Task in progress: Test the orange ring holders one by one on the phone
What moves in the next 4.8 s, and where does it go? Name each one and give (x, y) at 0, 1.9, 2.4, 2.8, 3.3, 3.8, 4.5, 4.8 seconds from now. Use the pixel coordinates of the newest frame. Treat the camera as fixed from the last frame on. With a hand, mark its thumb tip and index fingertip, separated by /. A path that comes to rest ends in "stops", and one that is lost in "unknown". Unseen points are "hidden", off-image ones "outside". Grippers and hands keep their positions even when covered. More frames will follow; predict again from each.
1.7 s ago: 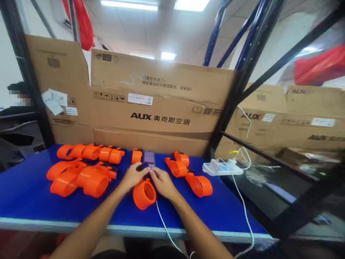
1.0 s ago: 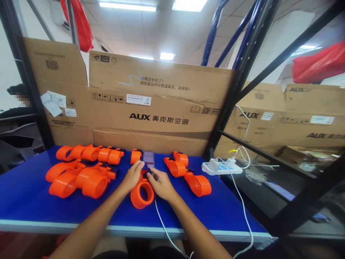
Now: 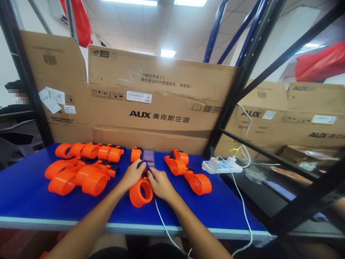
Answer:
orange ring holder: (141, 191) hidden (147, 190) (147, 191) (148, 194) (146, 186) (148, 191) (146, 192)
small dark screwdriver: (150, 173) (158, 174) hidden hidden hidden (154, 167) (153, 172) (153, 173)
right hand: (148, 171)/(146, 176) (157, 172)/(156, 172) (151, 171)/(151, 160) (152, 170)/(152, 161) (153, 172)/(150, 168) (152, 170)/(151, 159) (153, 175)/(152, 161) (152, 176)/(150, 162)

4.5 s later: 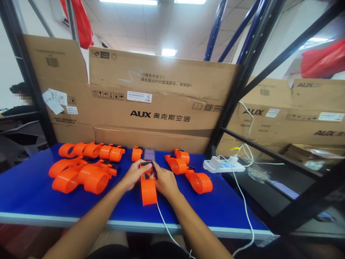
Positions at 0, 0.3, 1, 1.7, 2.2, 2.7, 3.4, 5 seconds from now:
orange ring holder: (148, 189) (147, 190) (145, 192) (145, 186) (144, 189) (139, 182) (140, 183) (133, 177)
small dark screwdriver: (154, 170) (154, 172) (156, 169) (166, 162) hidden hidden hidden hidden
left hand: (151, 164)/(149, 166) (151, 164)/(149, 166) (152, 166)/(149, 166) (149, 163)/(147, 162) (147, 159)/(149, 164) (137, 152)/(141, 158) (141, 155)/(143, 159) (132, 150)/(135, 158)
right hand: (154, 174)/(153, 160) (153, 175)/(151, 161) (155, 169)/(151, 165) (164, 160)/(164, 157) (152, 169)/(149, 161) (157, 171)/(156, 167) (161, 170)/(158, 165) (158, 162)/(157, 164)

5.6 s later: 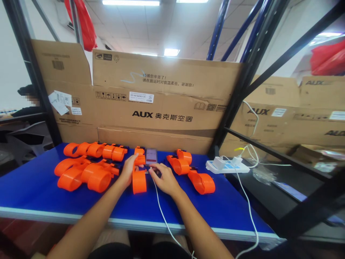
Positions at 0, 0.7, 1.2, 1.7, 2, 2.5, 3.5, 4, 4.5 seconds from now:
orange ring holder: (139, 179) (156, 158) (151, 160) (140, 159) (137, 157) (137, 156) (137, 152) stops
orange ring holder: (139, 151) (139, 151) (133, 150) (124, 145) (126, 147) (132, 150) (150, 178) (148, 182) (146, 183)
left hand: (138, 154)/(140, 160) (146, 162)/(145, 154) (140, 155)/(144, 149) (126, 154)/(133, 151) (126, 155)/(134, 151) (128, 155)/(133, 155) (148, 158)/(150, 154) stops
right hand: (151, 171)/(148, 166) (156, 166)/(161, 152) (151, 169)/(155, 155) (141, 161)/(141, 154) (137, 155)/(139, 152) (149, 146)/(147, 148) (154, 160)/(155, 155) (155, 166)/(155, 170) (156, 166)/(158, 172)

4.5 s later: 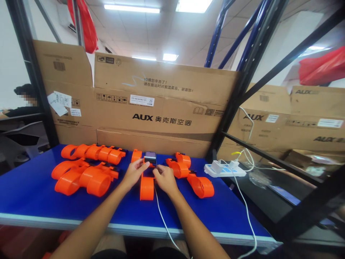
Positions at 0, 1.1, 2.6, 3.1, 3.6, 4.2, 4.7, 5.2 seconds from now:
orange ring holder: (147, 186) (147, 186) (144, 183) (143, 179) (145, 187) stops
left hand: (149, 163)/(150, 160) (149, 163)/(149, 159) (144, 158)/(147, 160) (140, 155)/(143, 159) (147, 161)/(147, 166) (150, 163)/(151, 165) (148, 162)/(148, 164) (149, 162)/(147, 163)
right hand: (156, 169)/(158, 176) (155, 169)/(159, 176) (154, 166)/(153, 170) (168, 166)/(167, 156) (170, 175)/(166, 169) (162, 176)/(167, 172) (165, 175)/(166, 173) (164, 169)/(164, 163)

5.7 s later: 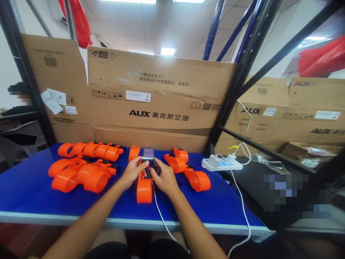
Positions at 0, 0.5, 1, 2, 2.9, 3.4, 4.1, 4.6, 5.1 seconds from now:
small dark screwdriver: hidden hidden hidden (154, 168) (154, 170) (163, 164) hidden hidden hidden
right hand: (152, 168)/(152, 158) (151, 169)/(151, 158) (152, 168)/(151, 159) (153, 168)/(150, 159) (154, 170)/(150, 161) (157, 163)/(155, 166) (163, 158)/(159, 158) (152, 166)/(149, 160) (153, 168)/(151, 164)

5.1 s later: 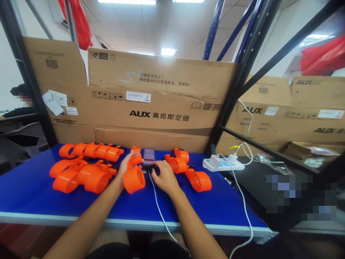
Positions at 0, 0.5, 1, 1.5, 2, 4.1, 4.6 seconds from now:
orange ring holder: (140, 184) (136, 179) (139, 182) (140, 189) (146, 189) hidden (140, 173)
right hand: (154, 169)/(152, 165) (151, 167)/(151, 167) (153, 167)/(152, 167) (150, 164)/(148, 160) (153, 161)/(151, 162) (157, 169)/(153, 168) (144, 184)/(143, 162)

